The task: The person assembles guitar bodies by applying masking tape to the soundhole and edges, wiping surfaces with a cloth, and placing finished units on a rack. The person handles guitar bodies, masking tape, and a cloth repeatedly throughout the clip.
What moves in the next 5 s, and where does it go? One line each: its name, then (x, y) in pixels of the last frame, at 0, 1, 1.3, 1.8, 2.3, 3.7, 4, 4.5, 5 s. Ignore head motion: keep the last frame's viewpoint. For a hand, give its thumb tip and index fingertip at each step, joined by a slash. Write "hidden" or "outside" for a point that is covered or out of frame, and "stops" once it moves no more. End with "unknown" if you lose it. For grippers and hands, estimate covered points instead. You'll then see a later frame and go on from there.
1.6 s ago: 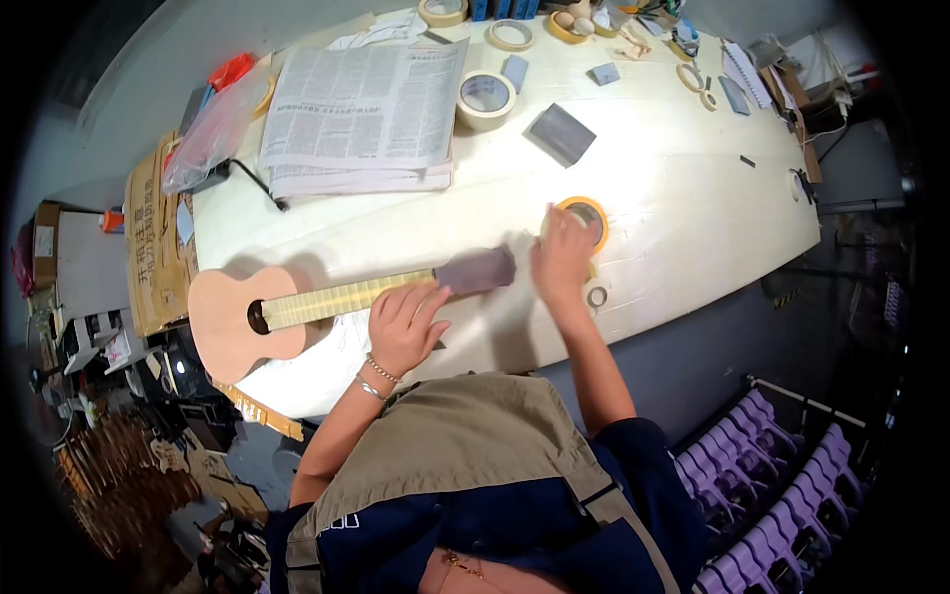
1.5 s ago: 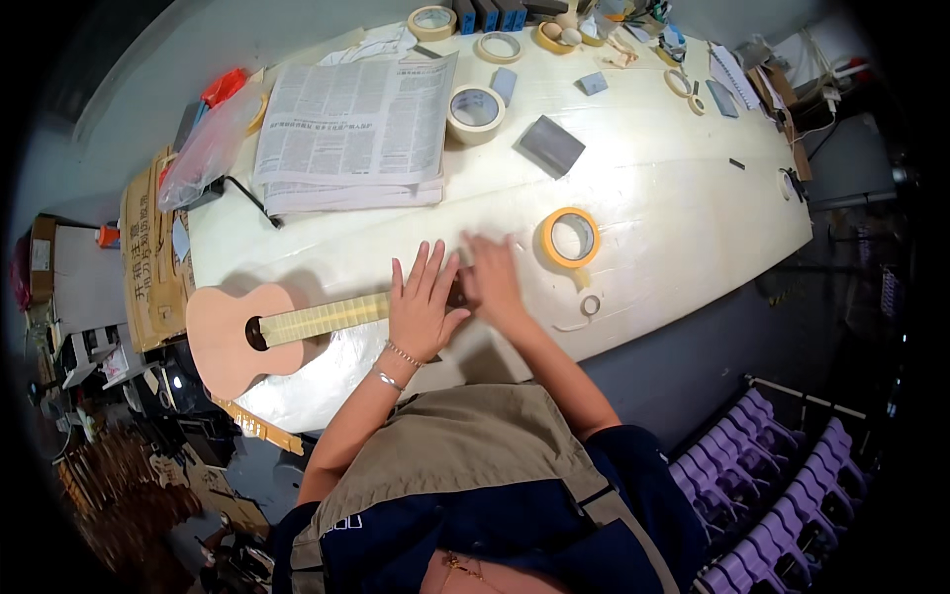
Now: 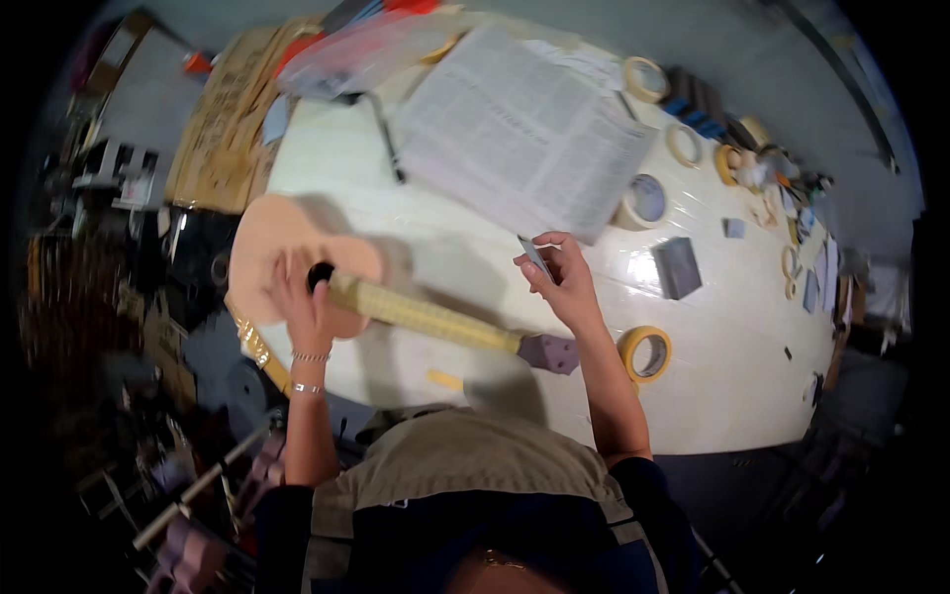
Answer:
light blue-gray sanding block: (534, 257) (340, 310) (340, 309) (327, 299) (468, 298) (501, 299) (700, 250) (711, 237) (711, 237)
left hand: (322, 283)/(295, 253) (310, 275)/(293, 251) (312, 274)/(294, 249) (312, 272)/(296, 248) (349, 273)/(349, 277) (254, 340)/(219, 349) (315, 310)/(272, 293) (429, 336)/(450, 306) (567, 247)/(567, 230)
right hand: (522, 266)/(535, 246) (368, 318)/(358, 299) (365, 314)/(356, 297) (352, 303)/(340, 286) (474, 313)/(473, 289) (500, 312)/(511, 281) (694, 253)/(709, 244) (648, 364)/(652, 359) (508, 352)/(533, 325)

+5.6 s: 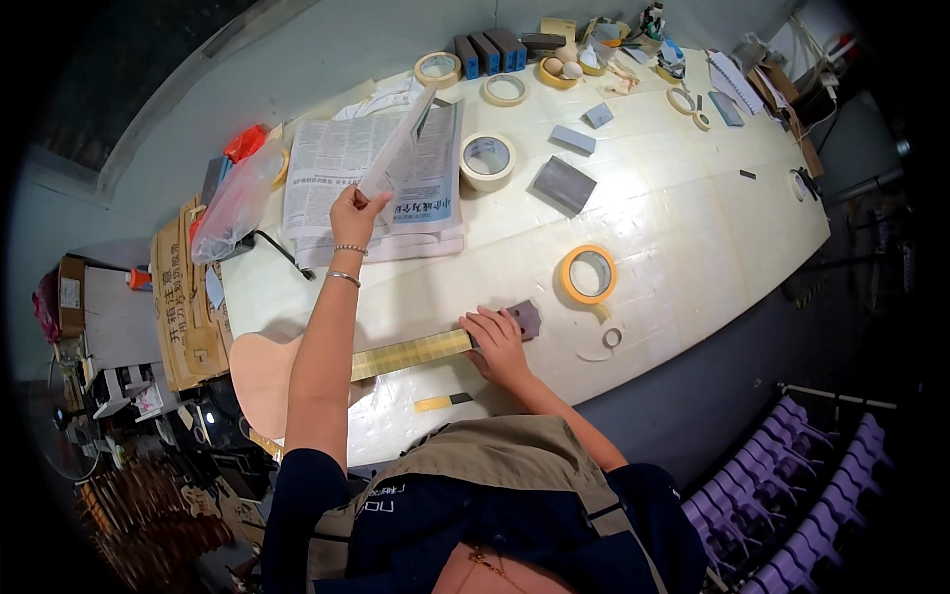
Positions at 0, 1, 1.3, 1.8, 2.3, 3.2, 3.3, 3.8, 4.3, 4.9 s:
small wooden guitar: (356, 365) (377, 358) (367, 361) (281, 414) (281, 414) (327, 374) (332, 372) (330, 374) stops
newspaper sheet: (395, 146) (371, 173) (364, 162) (393, 337) (437, 388) (308, 358) (303, 371) (301, 369) (316, 367) (314, 364)
left hand: (386, 196)/(371, 201) (450, 191)/(434, 194) (382, 165)/(382, 171) (422, 400)/(442, 383) (446, 442)/(415, 394) (307, 352)/(279, 321) (303, 381)/(280, 326) (309, 370)/(283, 334) (312, 381)/(311, 374) (330, 391)/(322, 386)
right hand: (469, 353)/(465, 320) (472, 352)/(463, 320) (466, 354)/(462, 322) (458, 319)/(445, 319) (423, 399)/(403, 410) (414, 330)/(423, 332) (413, 331)/(422, 333) (411, 334)/(421, 335) (420, 325)/(430, 328) (418, 325)/(429, 328)

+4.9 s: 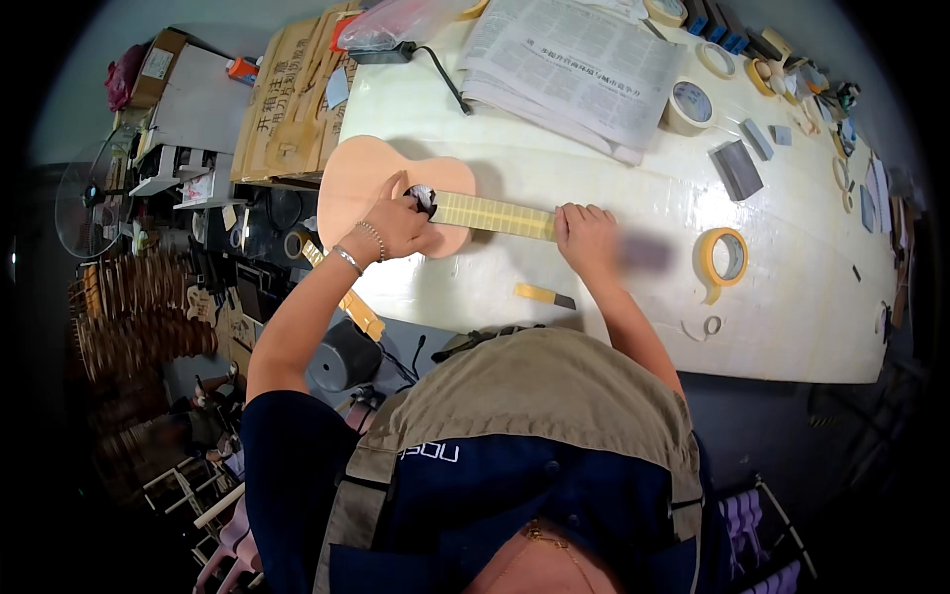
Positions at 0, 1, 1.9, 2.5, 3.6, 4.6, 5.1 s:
small wooden guitar: (445, 208) (452, 206) (576, 198) (626, 238) (626, 238) (616, 244) (616, 246)
newspaper sheet: (423, 199) (419, 202) (545, 224) hidden hidden hidden hidden
tiny, nearly empty tape roll: (712, 325) (712, 325) (713, 324) (674, 349) (714, 335) (651, 286) (649, 291)
left hand: (426, 233)/(418, 226) (488, 256)/(497, 232) (418, 179)/(430, 175) (550, 263)/(561, 276) (484, 272)/(481, 272) (442, 228)/(443, 230) (433, 229)/(429, 225)
right hand: (559, 211)/(566, 219) (636, 258)/(642, 249) (703, 320)/(709, 327) (643, 344)/(647, 318) (701, 337)/(731, 310) (639, 277)/(672, 262) (638, 280)/(670, 267)

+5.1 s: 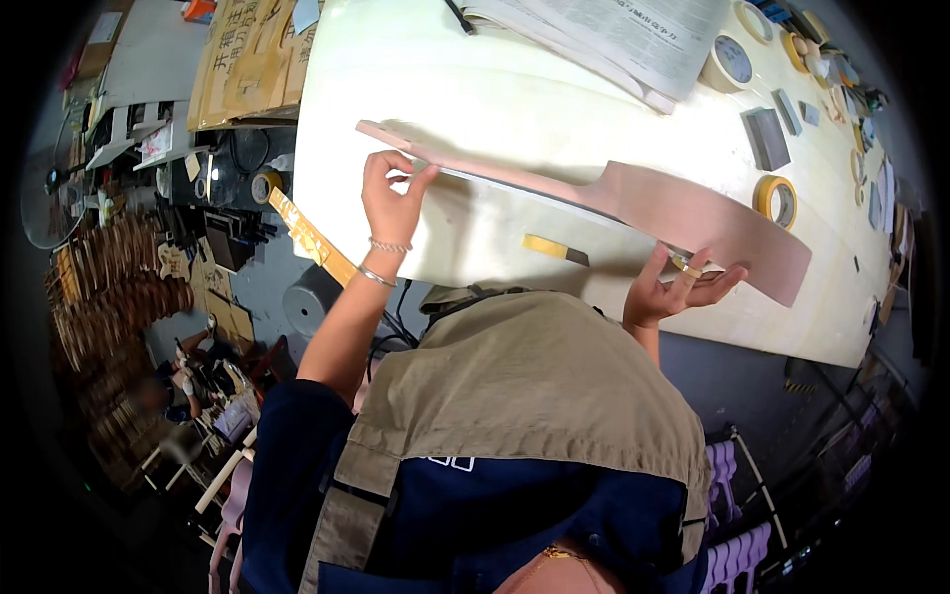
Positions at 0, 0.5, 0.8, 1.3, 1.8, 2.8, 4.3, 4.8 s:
tiny, nearly empty tape roll: (686, 267) (677, 255) (676, 255) (672, 254) (668, 255) (629, 239) (661, 245) (650, 243)
left hand: (422, 169)/(418, 164) (425, 189)/(439, 166) (428, 194)/(442, 169) (462, 199)/(492, 180) (554, 211)/(586, 206) (589, 215)/(614, 221) (582, 209)/(611, 214) (623, 221)/(644, 233)
right hand: (665, 244)/(706, 239) (656, 236)/(707, 241) (657, 230)/(712, 242) (654, 230)/(707, 242) (646, 226)/(703, 242) (605, 238)/(621, 223) (661, 234)/(666, 238) (654, 234)/(657, 233)

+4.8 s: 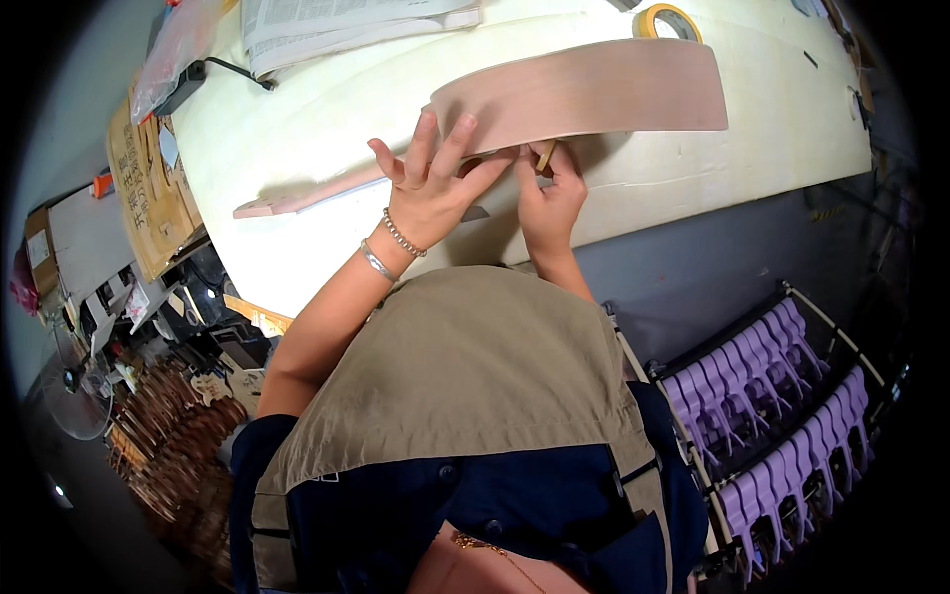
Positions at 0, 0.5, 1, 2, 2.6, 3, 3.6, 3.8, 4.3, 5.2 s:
small wooden guitar: (505, 108) (490, 100) (480, 86) (123, 141) (379, 195) (393, 180) (369, 201) (366, 197) (353, 211) (362, 197)
tiny, nearly empty tape roll: (545, 156) (517, 142) (509, 161) (430, 139) (507, 155) (568, 79) outside stops
left hand: (478, 158)/(507, 155) (463, 153)/(478, 162) (435, 160)/(451, 157) unknown
right hand: (522, 148)/(527, 145) (492, 151)/(497, 149) (481, 178)/(485, 158) (407, 233)/(410, 141) (510, 186)/(516, 163) (562, 108)/(563, 86) outside outside outside outside

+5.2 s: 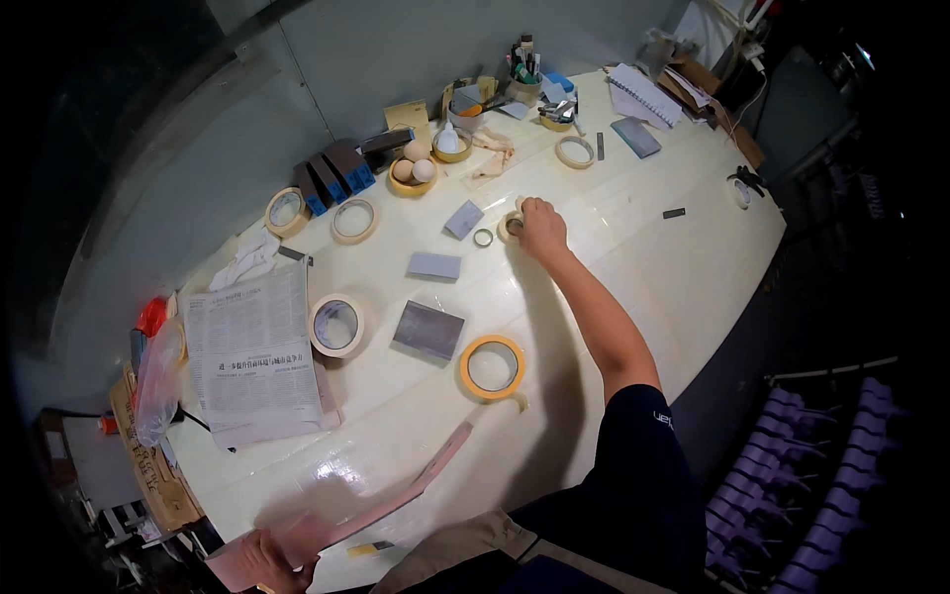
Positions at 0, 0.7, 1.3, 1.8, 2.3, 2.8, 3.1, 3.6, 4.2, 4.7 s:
small wooden guitar: (309, 538) (287, 525) stops
narrow cream masking tape roll: (522, 206) (358, 530) outside outside outside (340, 553) (318, 588) outside (287, 593) (287, 584)
left hand: (310, 554)/(263, 531) (332, 557)/(316, 551) (377, 592)/(365, 593) outside outside outside (284, 583)/(293, 586) (289, 588)/(287, 587) (327, 563)/(329, 560) (328, 531)/(338, 522)
right hand: (515, 225)/(528, 208) (392, 501)/(378, 506) (395, 559)/(357, 579) (352, 587)/(336, 562) (362, 577)/(325, 558) (357, 531)/(322, 514) (334, 581)/(313, 542) outside/(268, 551) (311, 575)/(266, 561) (309, 557)/(249, 561)

